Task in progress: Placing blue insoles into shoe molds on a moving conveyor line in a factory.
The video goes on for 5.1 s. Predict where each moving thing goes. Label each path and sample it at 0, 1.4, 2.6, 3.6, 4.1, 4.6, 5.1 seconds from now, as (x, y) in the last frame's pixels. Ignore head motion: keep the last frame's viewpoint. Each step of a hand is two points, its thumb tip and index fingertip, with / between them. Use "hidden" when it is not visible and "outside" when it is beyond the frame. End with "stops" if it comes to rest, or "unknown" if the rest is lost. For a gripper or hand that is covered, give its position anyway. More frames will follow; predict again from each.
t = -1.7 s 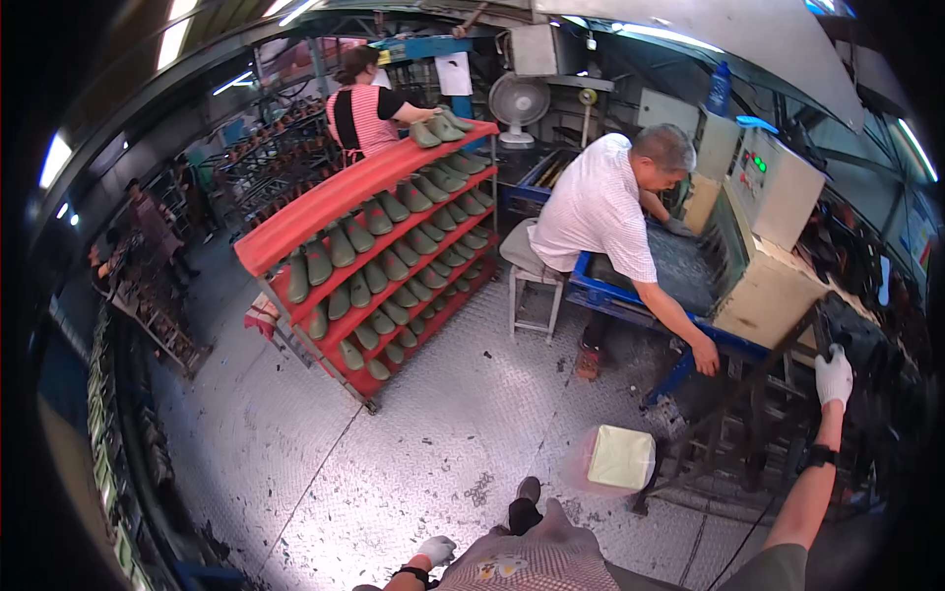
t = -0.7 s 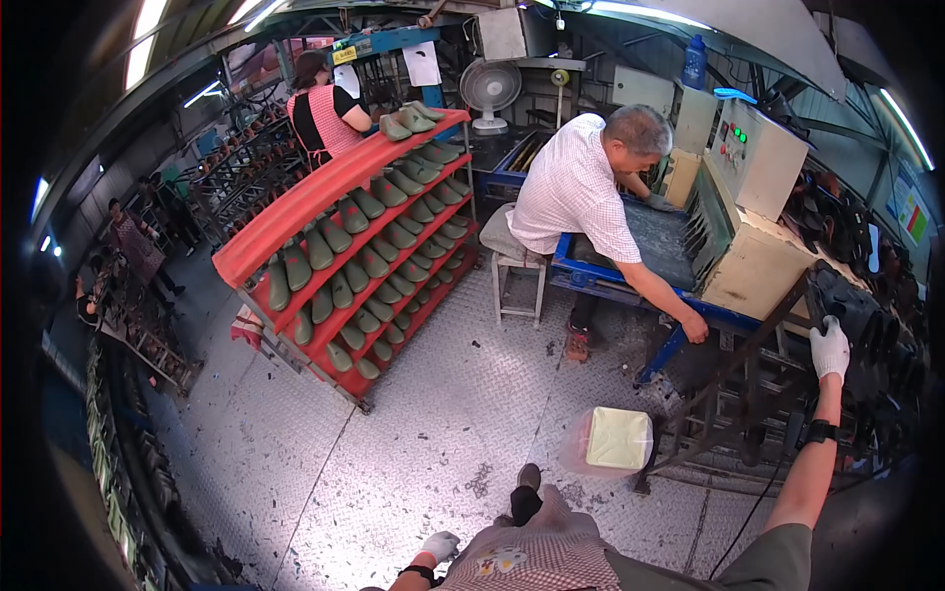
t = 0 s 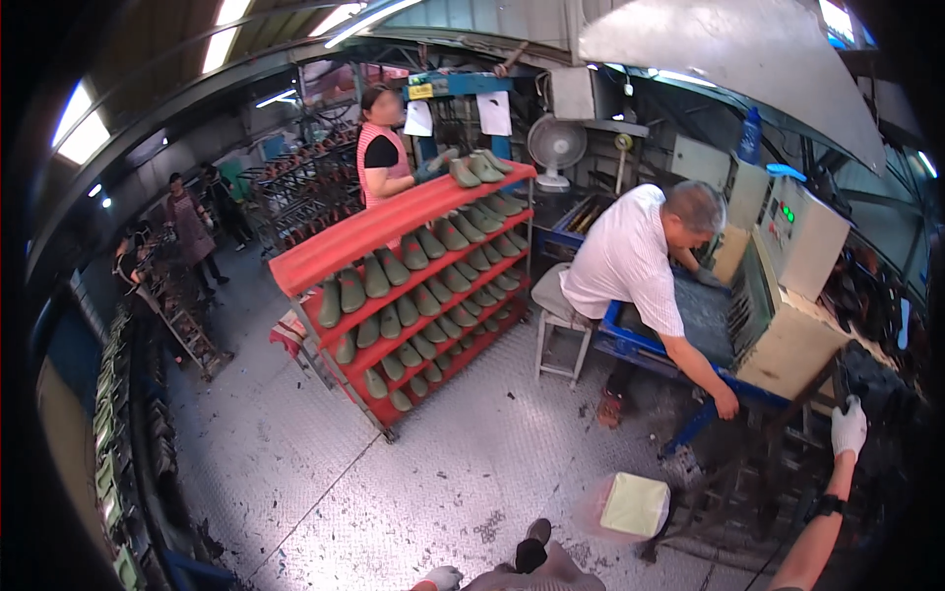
left hand: (456, 580)/(456, 580) (462, 577)/(462, 581) (470, 565)/(467, 570) (485, 538)/(484, 548) (525, 512)/(528, 516) (545, 544)/(547, 548) (538, 522)/(540, 530)
right hand: (839, 409)/(850, 397) (848, 400)/(857, 388) (850, 396)/(858, 386) (578, 413)/(572, 401) (543, 380)/(524, 370) (545, 327)/(545, 316) (508, 307)/(507, 293)

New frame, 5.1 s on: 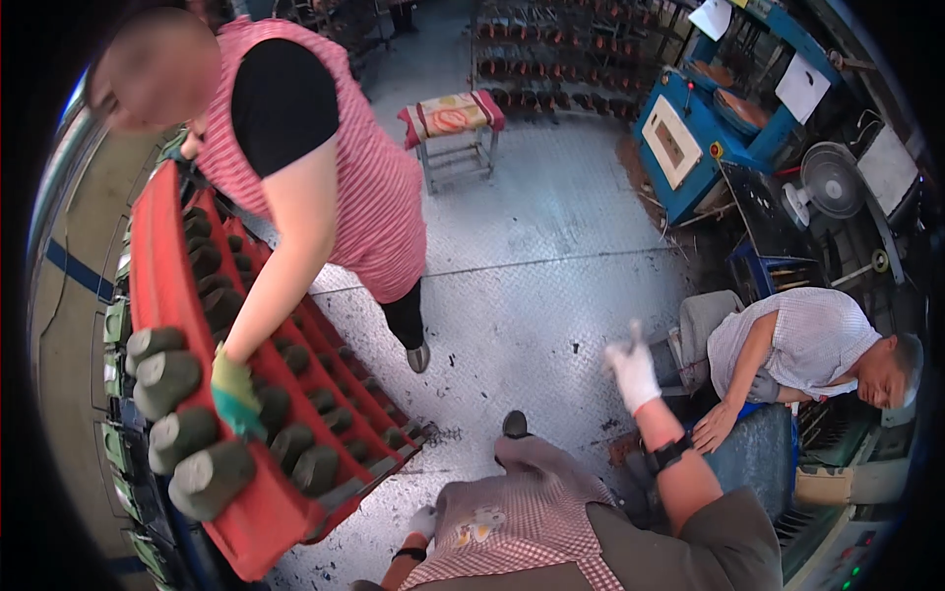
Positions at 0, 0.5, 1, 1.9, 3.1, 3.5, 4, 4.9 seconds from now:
left hand: (436, 510)/(433, 512) (445, 396)/(439, 397) (491, 355)/(485, 354) (440, 380)/(438, 384) (395, 388)/(395, 394) (323, 338)/(330, 342) (305, 351)/(311, 355) (188, 122)/(191, 116)
right hand: (608, 351)/(631, 324) (628, 268)/(647, 249) (687, 373)/(695, 370) (579, 511)/(580, 511) (548, 265)/(555, 267) (471, 261)/(484, 265) (368, 204)/(379, 203) (323, 171)/(326, 174)

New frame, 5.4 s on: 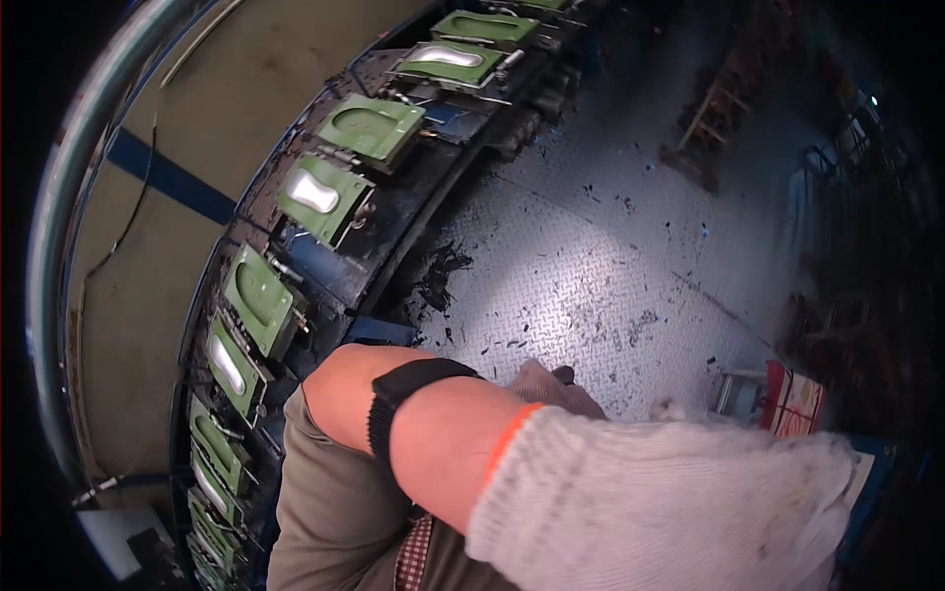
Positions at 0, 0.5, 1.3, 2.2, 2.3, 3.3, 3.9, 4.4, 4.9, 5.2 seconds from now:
left hand: outside/(774, 562) (731, 250)/(753, 204) outside (752, 7)/(820, 63) (777, 12)/(843, 61) (635, 171)/(629, 172) (553, 183)/(544, 189) (556, 128)/(550, 133) (577, 128)/(572, 134) (621, 78)/(616, 85)
right hand: (651, 407)/(647, 411) (640, 417)/(640, 421) (607, 390)/(606, 394) (654, 369)/(651, 378) (651, 370)/(648, 378) (656, 381)/(652, 391) (693, 303)/(691, 310) (680, 221)/(678, 231) (696, 195)/(696, 202) (708, 147)/(708, 152)

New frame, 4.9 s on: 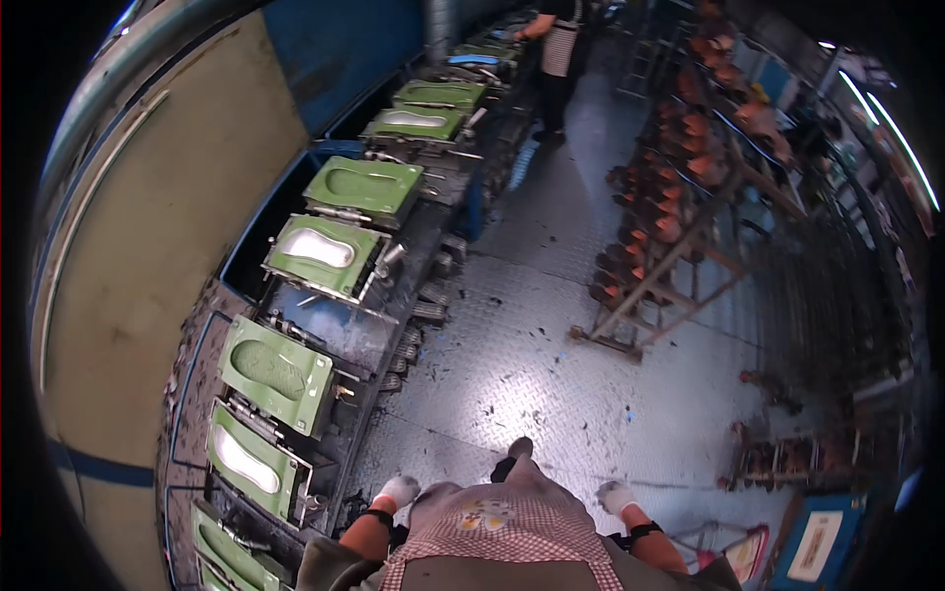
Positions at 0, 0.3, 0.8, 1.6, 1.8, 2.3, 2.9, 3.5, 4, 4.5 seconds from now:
left hand: (415, 488)/(415, 488) (452, 395)/(450, 394) (496, 228)/(495, 224) (507, 92)/(496, 88) (499, 90)/(484, 88) (491, 85)/(470, 80) (493, 88)/(478, 101) (491, 79)/(478, 72) stops
right hand: (593, 498)/(596, 496) (621, 393)/(621, 395) (589, 279)/(593, 284) (504, 86)/(508, 88) (480, 80)/(481, 80) (438, 80)/(440, 84) (441, 72)/(439, 74) (468, 73)/(457, 72) (485, 71)/(484, 71) (456, 71)/(460, 74)

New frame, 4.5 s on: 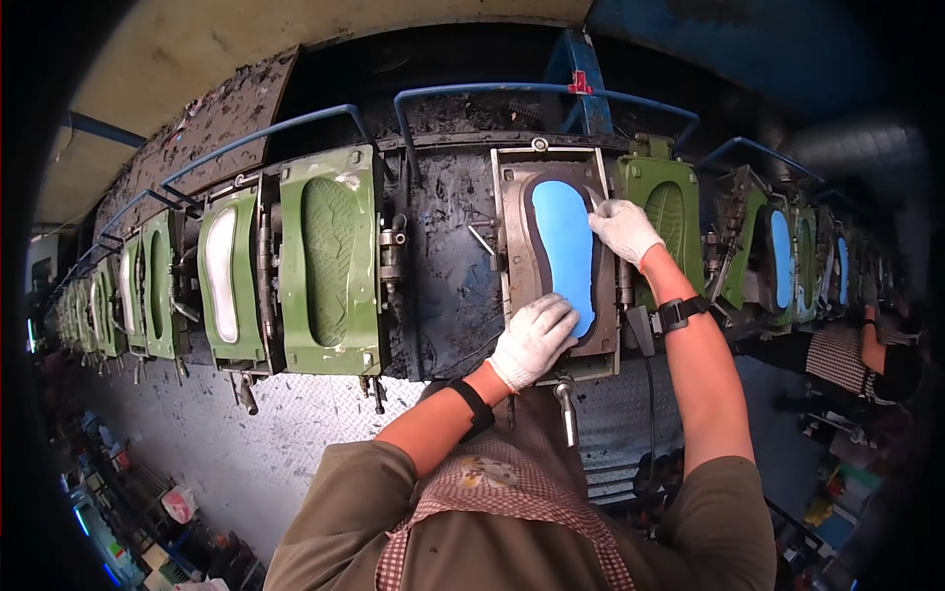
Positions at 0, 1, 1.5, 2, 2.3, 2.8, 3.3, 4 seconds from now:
left hand: (572, 342)/(576, 314) (569, 348)/(575, 321) (569, 348)/(602, 323) (451, 192)/(441, 178) (464, 300)/(474, 316) (583, 275)/(579, 244) (564, 207)/(546, 182) (709, 288)/(690, 267)
right hand: (588, 217)/(600, 226) (528, 209)/(534, 196) (546, 411)/(540, 417) (575, 398)/(580, 408) (593, 334)/(597, 324) (632, 404)/(629, 390) (742, 355)/(743, 345) (753, 227)/(753, 222)

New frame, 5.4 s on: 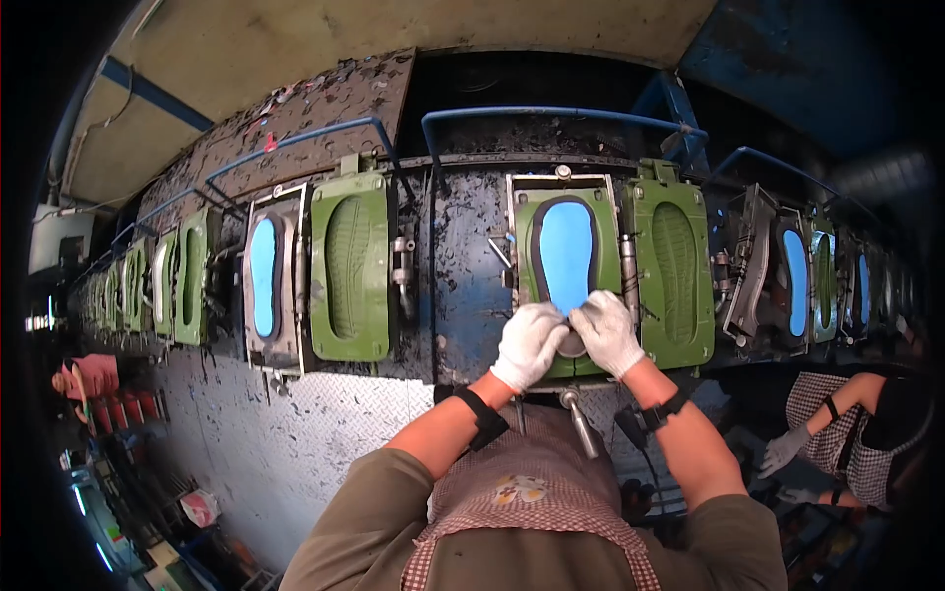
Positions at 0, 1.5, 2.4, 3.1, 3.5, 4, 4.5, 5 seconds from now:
gray metal hinged mold frame: (754, 270) (754, 270) (754, 270) (757, 264) (764, 284) (768, 287) (777, 277) (777, 277)
blue insole with black rim: (796, 282) (796, 282) (796, 282) (778, 272) (784, 280) stops
left hand: (561, 329)/(560, 319) (447, 224)/(455, 226) (583, 228)/(576, 213) (736, 356)/(739, 318) (763, 350)/(733, 324) (769, 331)/(734, 305) (782, 340)/(787, 320) (783, 342)/(789, 325)
right hand: (572, 310)/(579, 309) (589, 410)/(589, 400) (687, 379)/(690, 366) (762, 248)/(760, 251) (770, 248)/(769, 246) (775, 270)/(776, 244) (773, 268)/(774, 244) (767, 246)/(767, 232)

